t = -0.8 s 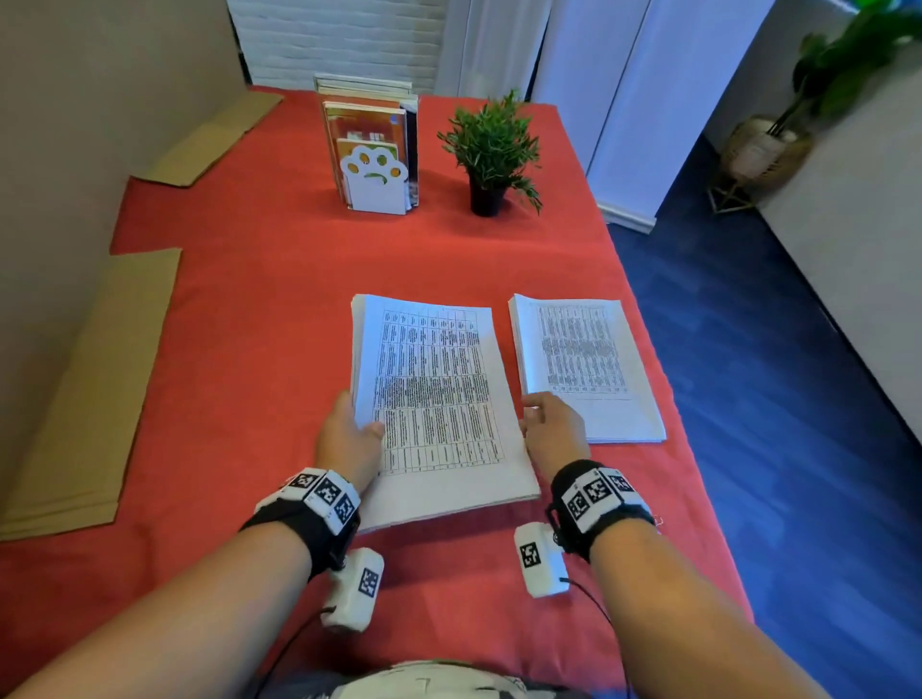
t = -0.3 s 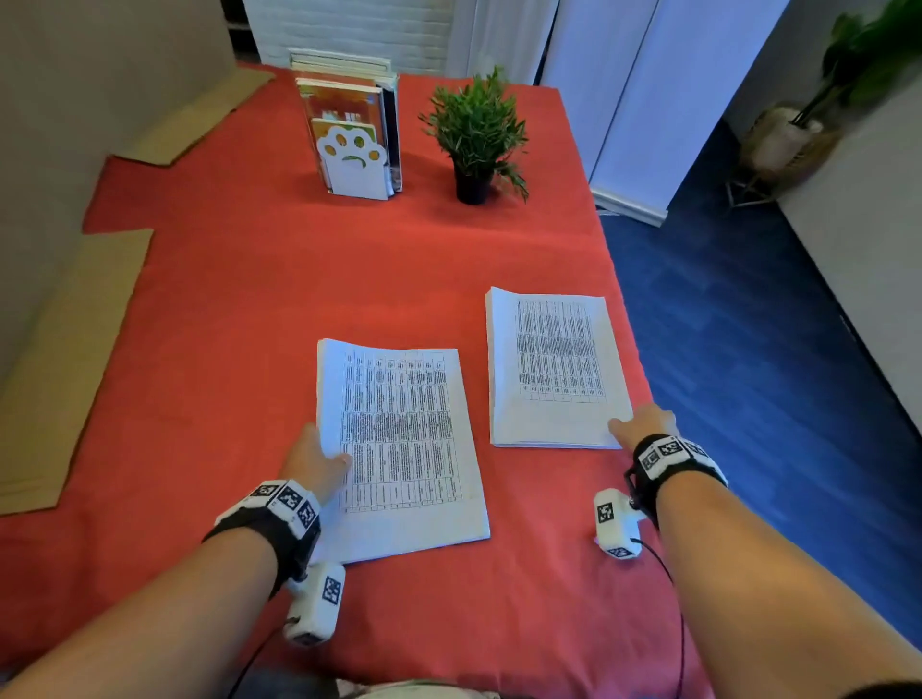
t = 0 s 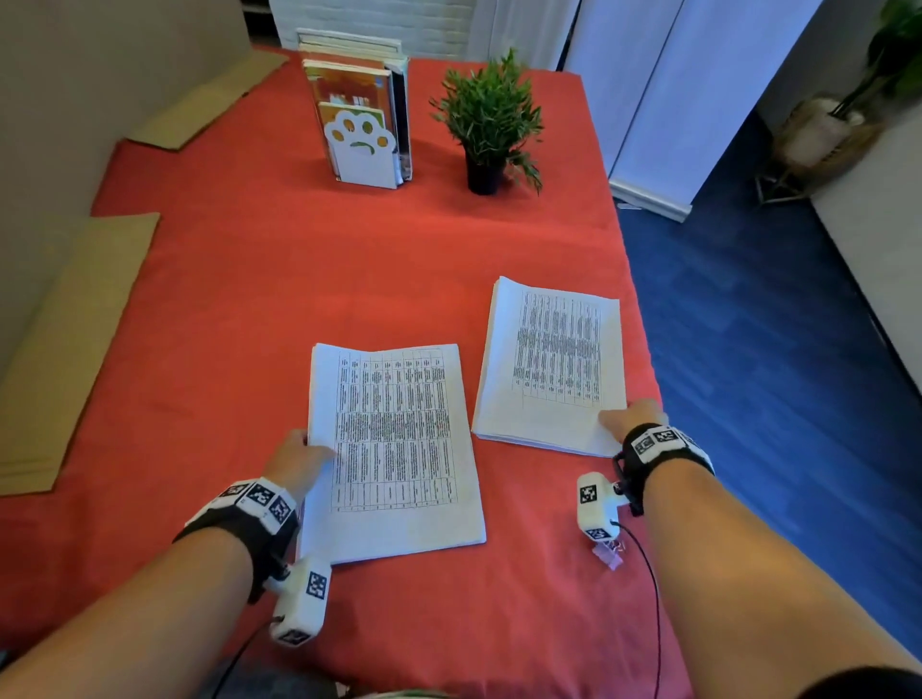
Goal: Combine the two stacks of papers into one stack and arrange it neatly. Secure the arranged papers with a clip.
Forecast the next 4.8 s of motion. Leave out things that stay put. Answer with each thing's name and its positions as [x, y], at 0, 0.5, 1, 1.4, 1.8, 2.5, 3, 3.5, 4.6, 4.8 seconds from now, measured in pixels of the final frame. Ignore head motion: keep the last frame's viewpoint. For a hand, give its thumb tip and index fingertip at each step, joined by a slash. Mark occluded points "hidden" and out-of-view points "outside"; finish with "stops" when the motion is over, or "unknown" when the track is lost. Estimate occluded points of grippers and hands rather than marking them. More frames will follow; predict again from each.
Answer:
stack of printed papers: [393, 447] [394, 449] [318, 439] hidden hidden hidden hidden hidden hidden hidden
stack of printed papers: [552, 362] [517, 290] [399, 443] [384, 423] [387, 369] [369, 388] [351, 383] [396, 424] [402, 531] [399, 528]
purple binder clip: [608, 555] [608, 555] [608, 555] hidden hidden hidden hidden hidden [499, 484] [409, 480]
left hand: [331, 457]/[319, 442] [324, 459]/[320, 443] [315, 418]/[319, 433] [319, 436]/[319, 418] [320, 405]/[309, 362] [332, 385]/[318, 352] [326, 369]/[326, 341] [341, 354]/[332, 341] [363, 454]/[325, 452] [366, 454]/[343, 461]
right hand: [607, 422]/[625, 419] [590, 344]/[586, 329] [469, 480]/[475, 451] [460, 433]/[496, 402] [457, 389]/[463, 355] [466, 384]/[447, 285] [382, 374]/[351, 295] [484, 357]/[487, 349] [517, 475]/[511, 481] [424, 477]/[426, 483]

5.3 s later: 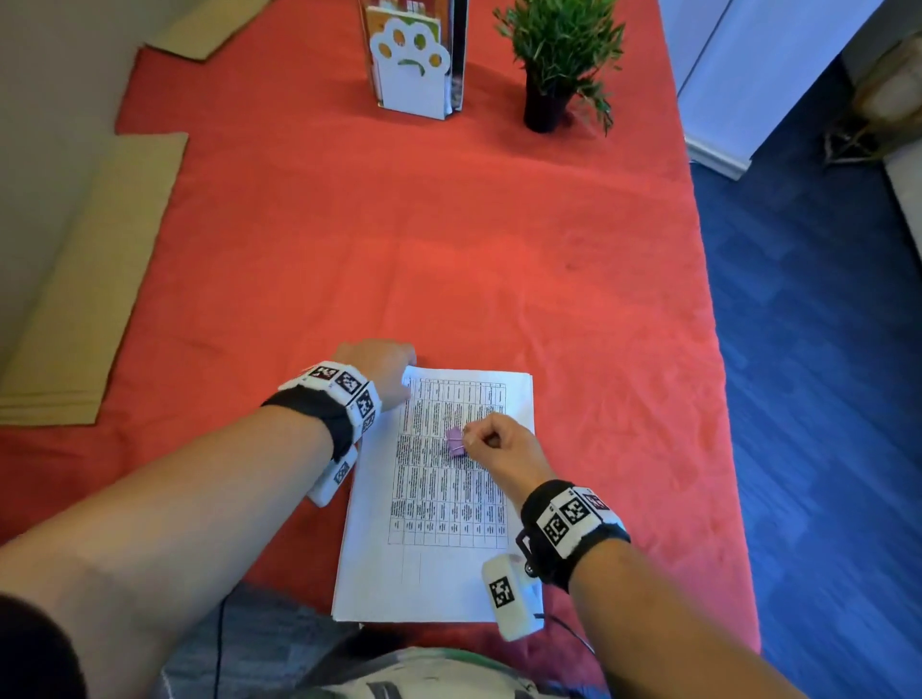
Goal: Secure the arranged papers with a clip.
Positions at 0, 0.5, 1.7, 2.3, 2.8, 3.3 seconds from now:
stack of printed papers: [442, 487] [444, 490] [438, 490] [434, 472] [429, 397] [509, 308]
purple binder clip: [455, 442] [461, 379] [445, 371] [434, 357] [380, 283] [508, 229]
left hand: [410, 386]/[412, 360] [415, 383]/[413, 380] [415, 383]/[413, 381] [400, 361]/[396, 365] [348, 304]/[345, 306] [359, 497]/[332, 400]
right hand: [465, 442]/[471, 443] [462, 378]/[471, 390] [459, 426]/[445, 409] [500, 368]/[526, 299] [520, 434]/[517, 441] [586, 350]/[581, 354]

